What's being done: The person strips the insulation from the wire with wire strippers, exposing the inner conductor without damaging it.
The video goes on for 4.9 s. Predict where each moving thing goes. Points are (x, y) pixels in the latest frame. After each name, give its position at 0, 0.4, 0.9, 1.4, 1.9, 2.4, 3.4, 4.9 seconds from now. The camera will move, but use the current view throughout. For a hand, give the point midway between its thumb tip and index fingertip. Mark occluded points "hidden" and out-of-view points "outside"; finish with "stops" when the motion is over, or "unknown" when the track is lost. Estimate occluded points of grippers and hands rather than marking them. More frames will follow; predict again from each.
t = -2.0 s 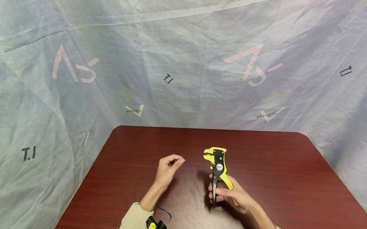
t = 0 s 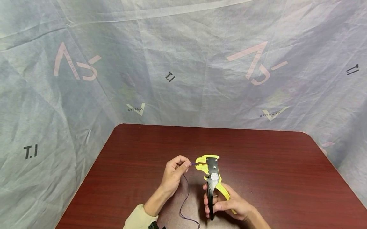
thin purple wire: (189, 190) (192, 192) (195, 192) (197, 193) (197, 194) (197, 194) (196, 195) (194, 189)
right hand: (209, 198) (208, 199) (208, 198) (208, 199) (209, 201) (209, 203) (208, 207) (214, 201)

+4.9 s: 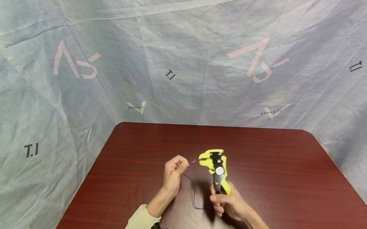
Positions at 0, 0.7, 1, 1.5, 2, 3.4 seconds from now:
thin purple wire: (194, 188) (188, 187) (186, 188) (182, 188) (184, 190) (188, 194)
yellow and black wire strippers: (220, 175) (230, 169) (231, 169) (229, 175) (223, 180) (221, 185)
left hand: (187, 165) (182, 158) (181, 158) (182, 159) (185, 160) (190, 165)
right hand: (215, 199) (224, 189) (224, 188) (223, 192) (222, 197) (226, 197)

